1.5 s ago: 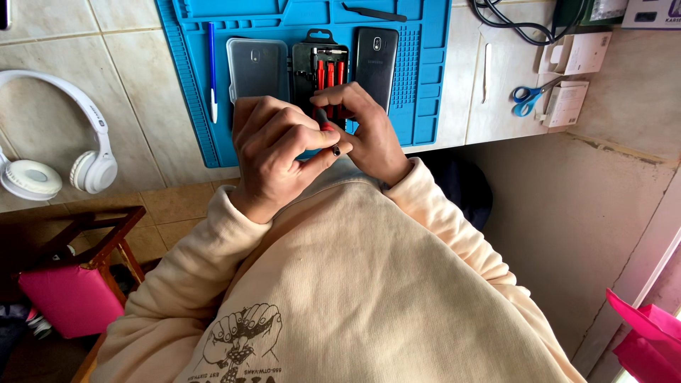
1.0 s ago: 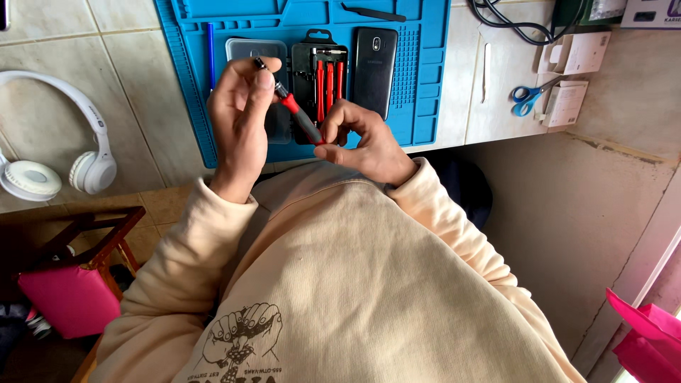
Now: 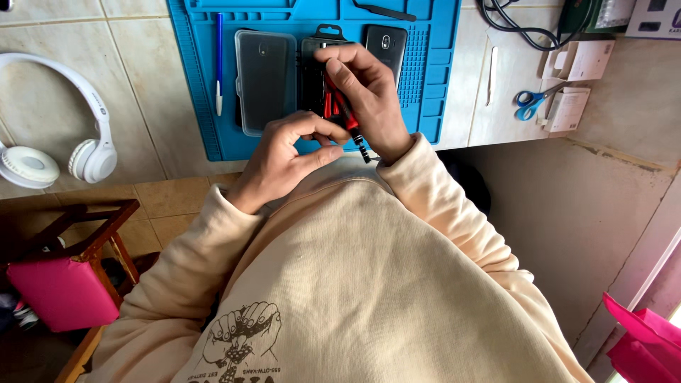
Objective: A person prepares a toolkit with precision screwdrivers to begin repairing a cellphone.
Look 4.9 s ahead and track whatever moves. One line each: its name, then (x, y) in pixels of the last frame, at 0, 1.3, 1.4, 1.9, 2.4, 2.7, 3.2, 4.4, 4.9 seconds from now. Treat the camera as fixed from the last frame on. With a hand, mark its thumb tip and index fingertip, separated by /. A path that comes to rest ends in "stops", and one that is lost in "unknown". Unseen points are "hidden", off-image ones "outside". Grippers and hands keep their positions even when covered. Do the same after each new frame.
red and black precision screwdriver: (346, 114) (315, 110) (315, 109) (311, 99) (310, 94) (308, 93) (308, 90) (309, 92) (316, 99)
left hand: (344, 150)/(347, 138) (315, 117)/(313, 95) (311, 118)/(311, 96) (310, 111)/(302, 84) (306, 109)/(302, 78) (308, 111)/(301, 80) (306, 107)/(305, 82) (304, 109)/(308, 80) (310, 118)/(312, 86)
right hand: (333, 63)/(318, 56) (321, 111)/(327, 124) (320, 116)/(326, 122) (319, 122)/(320, 105) (310, 121)/(317, 67) (308, 121)/(317, 63) (306, 126)/(315, 63) (317, 128)/(318, 75) (328, 128)/(322, 97)

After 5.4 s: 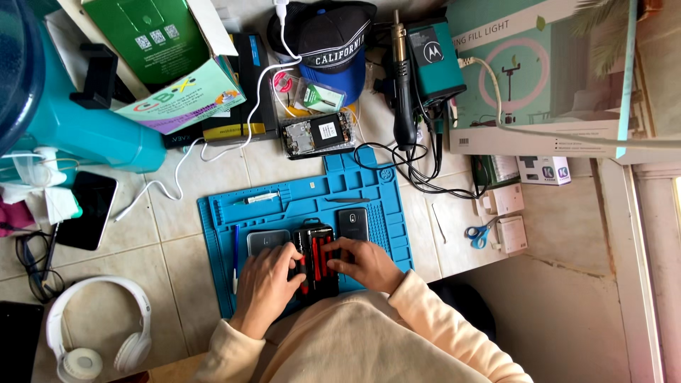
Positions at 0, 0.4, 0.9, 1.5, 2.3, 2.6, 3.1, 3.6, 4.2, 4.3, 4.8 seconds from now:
black curved tweezers: (349, 200) (349, 200) (337, 198) (334, 204) (321, 243) (314, 262) (319, 271) (322, 276) (315, 280) (316, 279) (316, 285)
left hand: (302, 277)/(295, 262) (304, 278)/(296, 260) (302, 277)/(296, 260) (302, 277)/(297, 259) (298, 269)/(293, 252) (312, 282)/(302, 282) (304, 290)/(301, 295) (308, 289)/(322, 307) (314, 289)/(312, 275) (316, 285)/(312, 273) (319, 279)/(326, 279)
right hand: (330, 264)/(324, 250) (338, 228)/(339, 231) (342, 204)/(348, 198) (338, 206)/(343, 203) (333, 223)/(338, 219) (325, 254)/(318, 251) (330, 264)/(331, 262) (309, 292)/(313, 297) (313, 282)/(323, 283) (313, 285)/(323, 285) (321, 287)/(318, 287)

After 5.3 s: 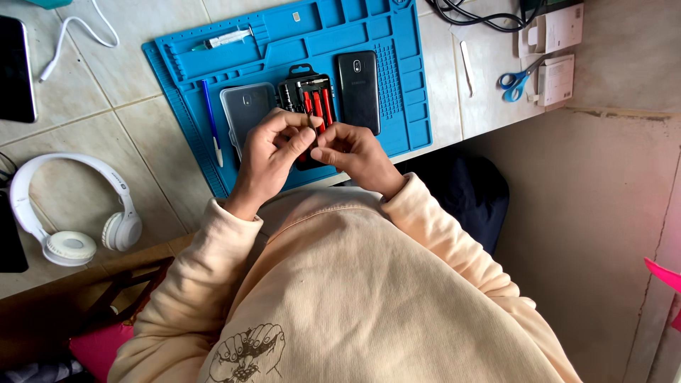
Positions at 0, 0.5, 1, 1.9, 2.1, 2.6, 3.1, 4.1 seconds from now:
black curved tweezers: (316, 135) (296, 129) (315, 129) (304, 128) stops
left hand: (315, 131)/(318, 120) (290, 108)/(307, 109) (317, 112)/(321, 110) (289, 104)/(285, 104) (291, 102)/(288, 97) (304, 94)/(292, 93) (294, 89)/(291, 91) (291, 84)/(301, 74)

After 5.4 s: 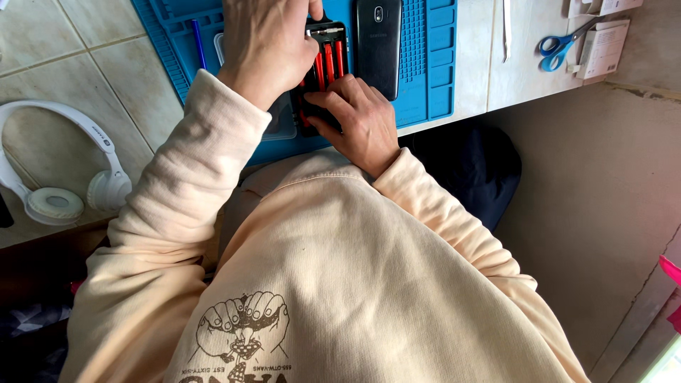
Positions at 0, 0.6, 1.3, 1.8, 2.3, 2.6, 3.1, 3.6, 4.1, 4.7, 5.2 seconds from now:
left hand: (302, 30)/(308, 18) (307, 26)/(309, 14) (309, 35)/(301, 29) (309, 38)/(302, 30) (307, 34)/(302, 30) (284, 79)/(281, 77) (276, 62)/(270, 45) (264, 44)/(269, 37) (284, 52)/(280, 22) (318, 76)/(317, 37) (328, 77)/(320, 36)
right hand: (311, 112)/(311, 96) (317, 109)/(316, 95) (316, 107)/(315, 94) (323, 113)/(317, 98) (322, 119)/(316, 103) (329, 113)/(321, 96) (318, 135)/(322, 96) (320, 138)/(323, 97) (329, 138)/(325, 93) (349, 98)/(351, 100) (344, 89)/(359, 95)

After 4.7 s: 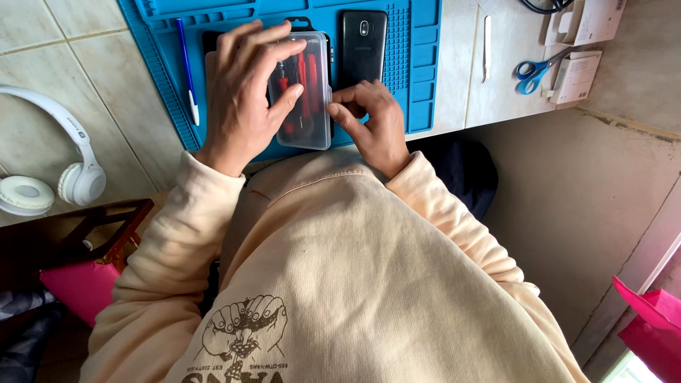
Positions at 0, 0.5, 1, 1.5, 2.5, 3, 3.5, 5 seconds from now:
left hand: (301, 84)/(300, 46) (311, 85)/(303, 45) (311, 84)/(304, 45) (317, 104)/(299, 42) (318, 146)/(302, 47) (317, 145)/(309, 54) (317, 147)/(311, 52) (319, 135)/(294, 50)
right hand: (330, 107)/(332, 109) (327, 97)/(341, 104) (325, 97)/(344, 101) (328, 96)/(353, 102) (324, 98)/(341, 96) (331, 93)/(345, 100) (331, 94)/(343, 104) (321, 109)/(343, 95)

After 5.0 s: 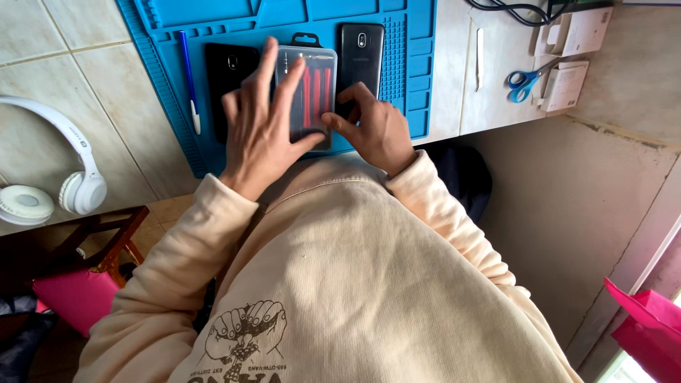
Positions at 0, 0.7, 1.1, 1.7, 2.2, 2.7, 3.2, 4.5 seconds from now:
red and black precision screwdriver: hidden (287, 101) (288, 101) (277, 87) hidden hidden hidden hidden
black tool case with clear lid: (303, 97) (305, 98) (305, 98) (296, 83) stops
left hand: (320, 143)/(298, 62) (306, 129)/(268, 71) (307, 127)/(273, 79) (289, 114)/(261, 72) (323, 114)/(329, 83) (339, 109)/(343, 63) (336, 106)/(342, 71) (333, 107)/(343, 79)
right hand: (323, 118)/(343, 105) (317, 116)/(336, 97) (318, 122)/(337, 93) (316, 115)/(327, 68) (339, 83)/(388, 39) (333, 94)/(381, 52) (348, 85)/(381, 77) (368, 77)/(384, 75)

